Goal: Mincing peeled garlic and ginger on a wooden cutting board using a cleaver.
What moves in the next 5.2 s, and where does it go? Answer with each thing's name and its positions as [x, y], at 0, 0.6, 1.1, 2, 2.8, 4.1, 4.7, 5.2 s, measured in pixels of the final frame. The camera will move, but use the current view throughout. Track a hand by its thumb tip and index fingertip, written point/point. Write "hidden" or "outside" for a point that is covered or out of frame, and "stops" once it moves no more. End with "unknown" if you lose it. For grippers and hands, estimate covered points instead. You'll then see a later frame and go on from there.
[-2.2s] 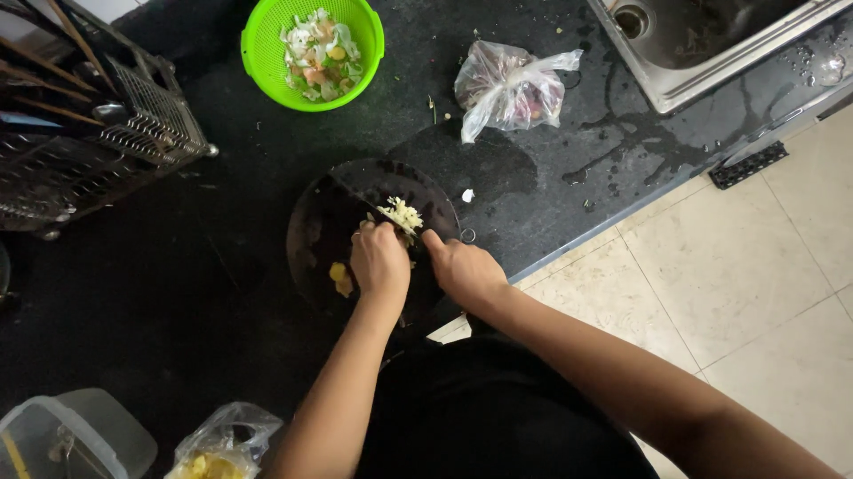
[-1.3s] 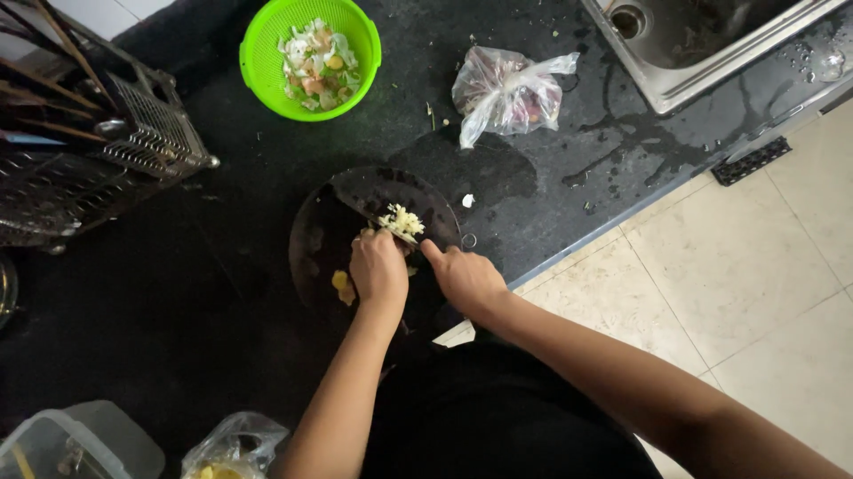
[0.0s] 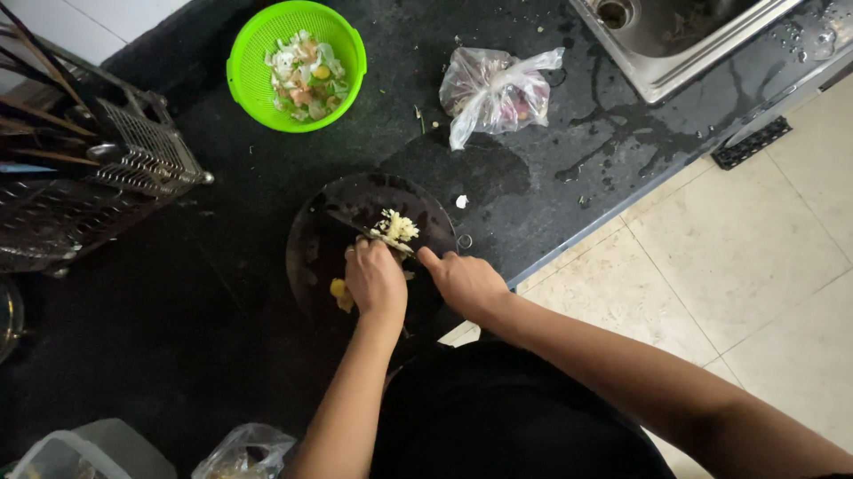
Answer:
dark steel cleaver: [377, 237] [378, 236] [378, 234] [392, 214] [384, 221] [378, 229] [368, 233] [370, 235]

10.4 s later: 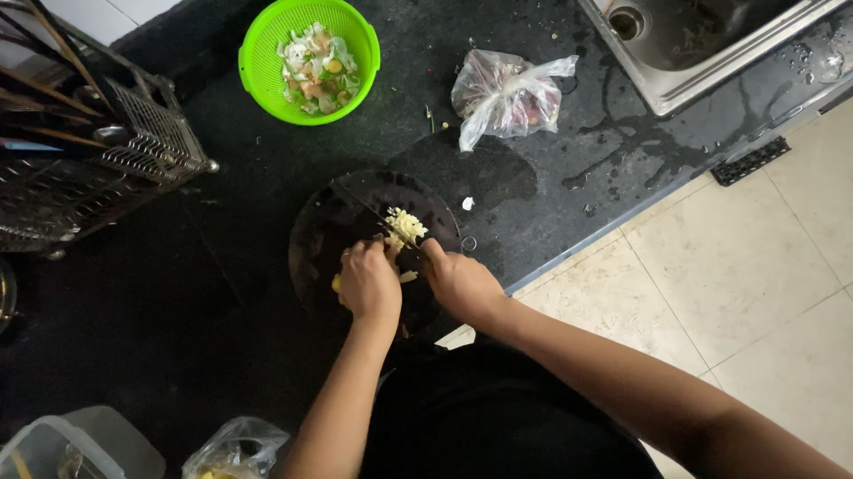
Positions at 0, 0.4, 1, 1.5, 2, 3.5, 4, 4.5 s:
left hand: [387, 255]/[381, 245] [384, 253]/[387, 253] [382, 255]/[387, 259] [383, 257]/[387, 261] [386, 258]/[389, 261] [380, 261]/[382, 255] [381, 260]/[387, 262] [379, 261]/[385, 262]

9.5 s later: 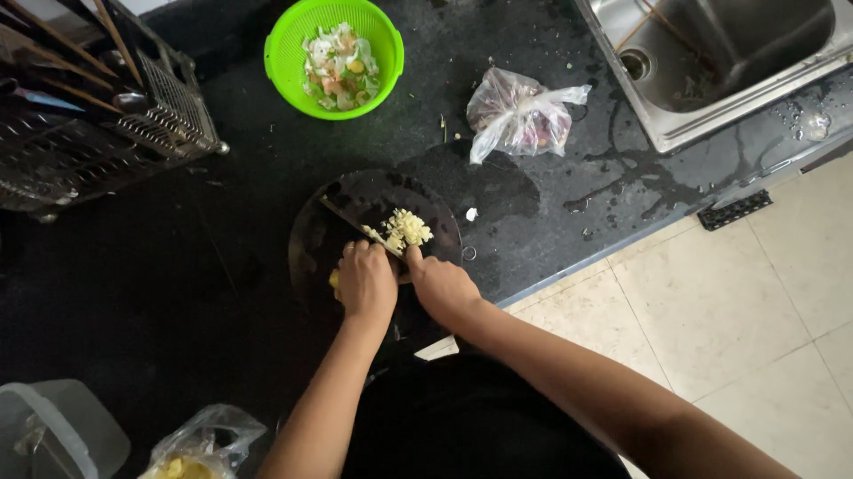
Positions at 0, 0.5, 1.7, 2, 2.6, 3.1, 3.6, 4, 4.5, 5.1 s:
dark steel cleaver: [368, 229] [390, 216] [398, 222] [398, 222] [402, 219] [414, 219] [417, 215] [423, 213] [433, 214] [429, 209]
left hand: [382, 257]/[382, 262] [385, 276]/[384, 264] [386, 252]/[376, 239] [384, 253]/[376, 240] [381, 244]/[373, 240] [374, 237]/[361, 236] [378, 258]/[379, 252] [371, 243]/[364, 242] [318, 85]/[291, 40] [332, 150]/[324, 161]
right hand: [424, 274]/[417, 259] [423, 261]/[433, 253] [427, 269]/[438, 264] [428, 269]/[439, 265] [431, 268]/[443, 265] [439, 268]/[451, 263] [443, 268]/[455, 262] [447, 267]/[460, 262] [456, 266]/[472, 266] [453, 262]/[467, 260]

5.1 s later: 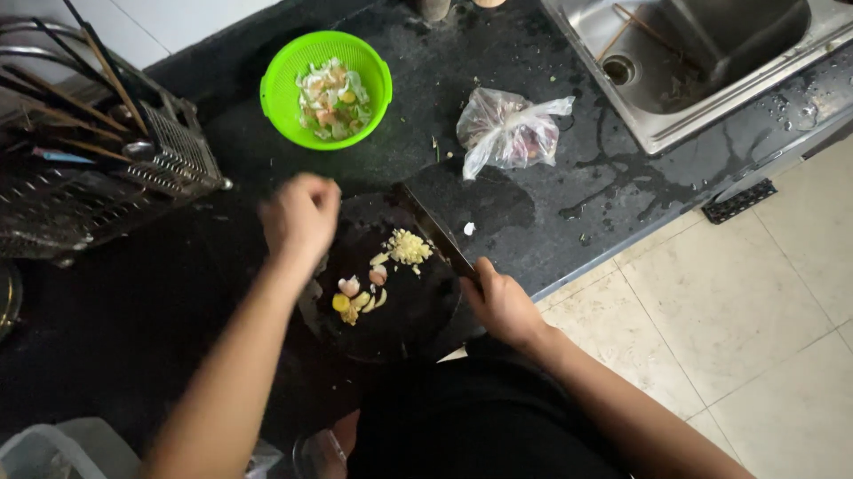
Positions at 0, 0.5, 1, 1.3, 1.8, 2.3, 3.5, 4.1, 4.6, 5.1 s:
dark steel cleaver: [436, 234] [410, 250] [405, 254] [401, 255] [398, 250] [398, 250] [396, 254] [391, 257] stops
left hand: [337, 187]/[330, 197] [384, 283]/[376, 277] [382, 271]/[383, 252] [390, 269]/[388, 257] [400, 280]/[389, 261] [393, 281]/[392, 268] [399, 281]/[397, 278] [397, 289]/[399, 293] [393, 281]/[400, 283] [396, 280]/[402, 284]
right hand: [463, 285]/[477, 281] [440, 299]/[452, 291] [438, 298]/[449, 293] [438, 299]/[449, 294] [438, 297]/[448, 291] [438, 298]/[447, 292] [444, 304]/[445, 294] [440, 305]/[441, 295] [450, 311]/[442, 294] [443, 306]/[431, 289]

